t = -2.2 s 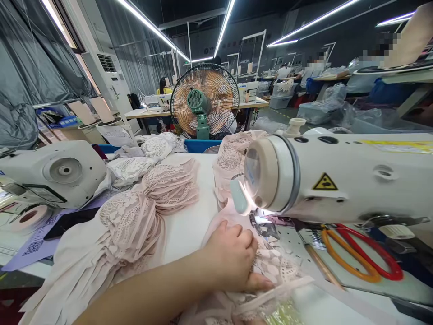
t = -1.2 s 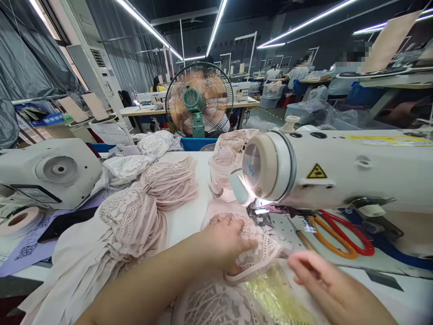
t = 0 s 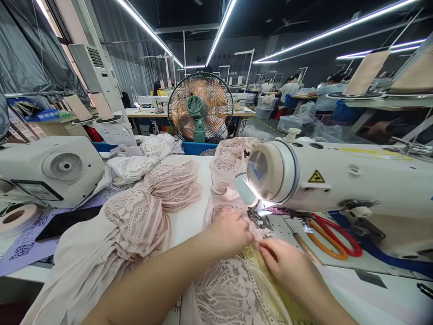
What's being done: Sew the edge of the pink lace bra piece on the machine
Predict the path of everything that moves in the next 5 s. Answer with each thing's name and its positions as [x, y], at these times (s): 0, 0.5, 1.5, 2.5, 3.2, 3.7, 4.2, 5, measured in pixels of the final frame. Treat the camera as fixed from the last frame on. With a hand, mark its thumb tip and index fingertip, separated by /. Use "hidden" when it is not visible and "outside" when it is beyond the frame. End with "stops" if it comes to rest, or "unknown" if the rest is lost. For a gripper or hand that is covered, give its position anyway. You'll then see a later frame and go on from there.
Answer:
pink lace bra piece: [229, 266] [229, 269] [227, 255] [231, 254] [236, 253] [235, 252] [233, 248] [235, 252]
left hand: [244, 242]/[250, 241] [251, 251]/[252, 248] [234, 217]/[239, 212] [237, 233]/[248, 223] [249, 228]/[241, 229] [241, 228]/[236, 230] [236, 225]/[246, 229] [259, 235]/[248, 221]
right hand: [263, 246]/[258, 251] [266, 255]/[257, 247] [266, 258]/[258, 250] [264, 269]/[254, 254] [267, 266]/[255, 252] [268, 272]/[253, 256] [268, 269]/[254, 254] [271, 255]/[254, 239]

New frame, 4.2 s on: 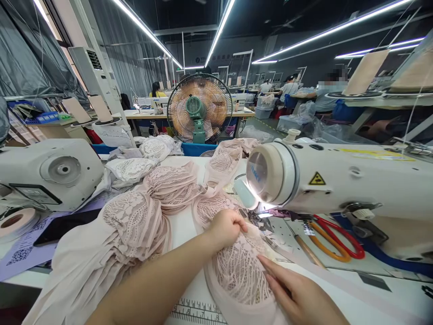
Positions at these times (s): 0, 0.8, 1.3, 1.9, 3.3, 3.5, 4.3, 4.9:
pink lace bra piece: [233, 251] [236, 254] [236, 256] [237, 254] [239, 229] [241, 234] [240, 230] [236, 220]
left hand: [236, 227]/[246, 232] [260, 237]/[248, 223] [263, 239]/[251, 229] [258, 238]/[248, 225] [234, 271]/[234, 218] [235, 269]/[237, 218] [232, 253]/[232, 211] [227, 224]/[227, 194]
right hand: [269, 273]/[254, 257] [272, 258]/[255, 242] [275, 258]/[255, 243] [272, 252]/[256, 238] unknown

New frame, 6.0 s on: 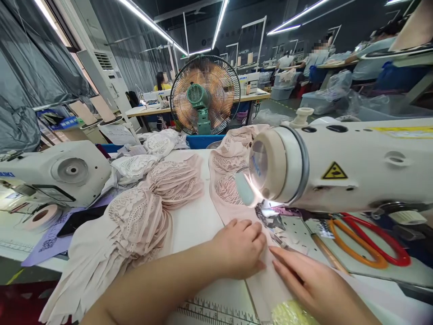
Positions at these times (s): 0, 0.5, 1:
pink lace bra piece: [233, 206] [232, 192] [228, 187]
left hand: [271, 267]/[266, 235] [257, 238]/[257, 226] [264, 266]/[257, 252]

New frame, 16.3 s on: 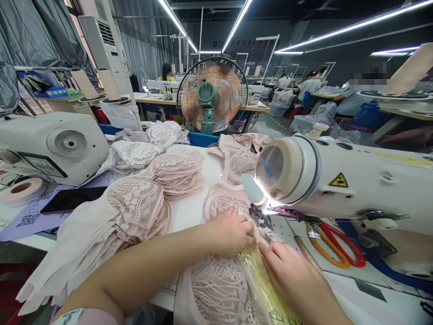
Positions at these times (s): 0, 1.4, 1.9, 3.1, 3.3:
pink lace bra piece: [222, 255] [222, 247] [227, 239] [232, 239] [232, 239]
left hand: [244, 246]/[249, 245] [262, 262]/[258, 254] [240, 216]/[238, 218] [247, 234]/[251, 224] [248, 233]/[252, 221]
right hand: [271, 256]/[262, 253] [262, 274]/[262, 283] [258, 274]/[250, 269] [264, 257]/[264, 277] [262, 255]/[262, 274]

